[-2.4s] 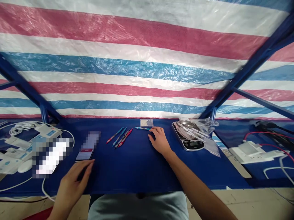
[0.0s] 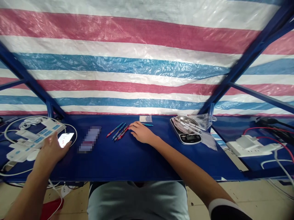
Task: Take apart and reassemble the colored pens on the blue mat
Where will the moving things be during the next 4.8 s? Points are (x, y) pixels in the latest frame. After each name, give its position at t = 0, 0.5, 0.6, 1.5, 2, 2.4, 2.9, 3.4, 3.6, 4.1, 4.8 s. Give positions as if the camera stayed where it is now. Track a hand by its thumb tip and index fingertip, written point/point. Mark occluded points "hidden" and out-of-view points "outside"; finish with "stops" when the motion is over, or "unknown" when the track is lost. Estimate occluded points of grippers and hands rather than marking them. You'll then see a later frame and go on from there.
black smartphone: (64, 141) (58, 148) stops
light blue pen: (147, 125) (139, 124) (140, 124) (144, 126) (142, 124) (133, 124) (134, 125) (140, 126) (140, 127) (141, 131) (140, 137)
red pen: (124, 132) (124, 132) (124, 132) (124, 132) (124, 132) (124, 132) (124, 132) (124, 132) (124, 132) (124, 132) (129, 127)
left hand: (73, 138)/(57, 131) (131, 127)/(132, 123) (135, 125)/(136, 120) (137, 130)/(139, 129) (135, 127)/(138, 124) (133, 126)/(134, 126) (136, 127)/(137, 126) (138, 130)/(140, 128) (138, 130)/(140, 128) (140, 133)/(143, 129) (130, 127)/(129, 128)
right hand: (131, 133)/(127, 131) (142, 124)/(141, 124) (143, 124)/(141, 124) (145, 129)/(145, 122) (149, 126)/(150, 125) (152, 122)/(153, 123) (158, 117)/(158, 118) (146, 125)/(146, 124) (145, 127)/(145, 126) (144, 133)/(142, 130) (145, 128)/(145, 127)

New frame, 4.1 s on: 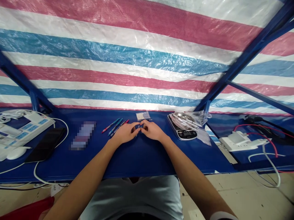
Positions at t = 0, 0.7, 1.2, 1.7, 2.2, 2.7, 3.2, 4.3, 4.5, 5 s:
red pen: (125, 122) (127, 122) (136, 124) (136, 123) (130, 122) (131, 124) (136, 132) stops
red pen barrel: hidden hidden hidden (144, 122) (152, 117) (156, 117) (143, 128) (143, 131) stops
left hand: (138, 129)/(141, 124) (127, 123)/(126, 123) (136, 126)/(136, 123) (135, 125)/(135, 125) (132, 123)/(130, 125) (132, 126)/(129, 129) (138, 127)/(132, 132) (139, 128)/(139, 122) (136, 125)/(137, 125) (137, 126)/(138, 125)
right hand: (142, 128)/(140, 126) (143, 123)/(143, 123) (142, 120)/(143, 124) (144, 122)/(144, 122) (152, 116)/(152, 118) (157, 115)/(158, 116) (143, 128)/(144, 127) (142, 122)/(142, 124) (144, 123)/(145, 122) (144, 125)/(145, 124)

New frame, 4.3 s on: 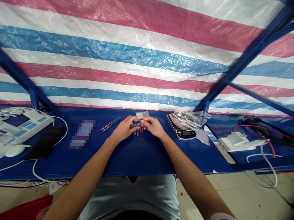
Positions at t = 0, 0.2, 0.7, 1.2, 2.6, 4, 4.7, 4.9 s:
grey pen: (137, 125) (138, 123) (139, 123) (139, 124) (134, 130) hidden hidden (134, 131)
blue pen: (112, 125) (112, 125) (112, 125) (112, 125) (112, 125) (139, 123) (140, 124) (137, 122)
right hand: (141, 121)/(142, 123) (143, 123)/(144, 121) (143, 124)/(144, 124) (144, 124)/(144, 124) (146, 126)/(149, 127) (143, 120)/(143, 126) (143, 123)/(142, 124) (146, 121)/(147, 121)

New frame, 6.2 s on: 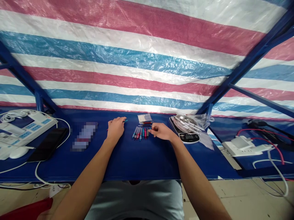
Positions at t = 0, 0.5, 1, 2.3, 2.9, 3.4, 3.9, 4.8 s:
pen with red grip and interchangeable barrel: (124, 120) (142, 124) (142, 124) (139, 118) (143, 119) (144, 119) (132, 122) (135, 129)
left hand: (123, 122)/(127, 118) (140, 128)/(142, 121) (139, 128)/(142, 125) (136, 126)/(139, 124) (137, 126)/(141, 125) (135, 127)/(142, 123) (134, 124)/(136, 122) (138, 126)/(140, 126)
right hand: (149, 130)/(155, 132) (148, 123)/(148, 126) (149, 122)/(150, 124) (148, 123)/(148, 124) (151, 123)/(148, 121) (148, 122)/(148, 122) (154, 122)/(154, 121) (152, 127)/(151, 125)

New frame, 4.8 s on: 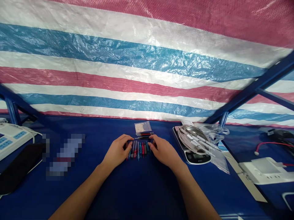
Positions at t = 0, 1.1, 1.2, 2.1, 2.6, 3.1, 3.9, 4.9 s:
pen with red grip and interchangeable barrel: (129, 147) (128, 153) (128, 153) (128, 138) (131, 135) (132, 135) (136, 128) (137, 133)
red pen barrel: (143, 150) (143, 150) (143, 150) (143, 150) (143, 150) (143, 150) (147, 136) (153, 131)
left hand: (133, 142)/(135, 140) (136, 135)/(138, 132) (137, 136)/(138, 133) (128, 140)/(127, 139) (131, 135)/(134, 135) (132, 137)/(136, 135) (133, 132)/(137, 125) (135, 136)/(142, 131)
right hand: (151, 142)/(150, 139) (152, 138)/(151, 140) (152, 138)/(151, 140) (153, 138)/(152, 139) (153, 137)/(153, 139) (153, 137)/(152, 139) (149, 144)/(147, 133) (159, 133)/(153, 128)

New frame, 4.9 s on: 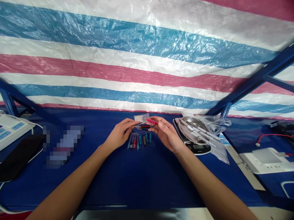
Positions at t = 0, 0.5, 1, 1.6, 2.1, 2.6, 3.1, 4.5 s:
blue pen: (130, 142) (130, 142) (130, 142) (130, 142) (130, 142) (130, 142) (130, 142) (136, 132)
pen with red grip and interchangeable barrel: (136, 123) (135, 123) (139, 124) (139, 127) (138, 127) (137, 127) (136, 124) (121, 123)
red pen barrel: (152, 122) (151, 121) (151, 122) (145, 128) (145, 128) (145, 128) (141, 122) (125, 119)
left hand: (134, 126)/(141, 122) (133, 126)/(140, 122) (133, 127)/(141, 123) (138, 130)/(139, 122) (138, 130)/(137, 122) (138, 129)/(134, 117) (133, 125)/(133, 119) (135, 136)/(136, 133)
right hand: (158, 122)/(152, 118) (157, 122)/(151, 119) (159, 118)/(151, 122) (150, 127)/(149, 131) (149, 126)/(148, 133) (148, 128)/(147, 132) (151, 125)/(149, 125) (153, 128)/(152, 129)

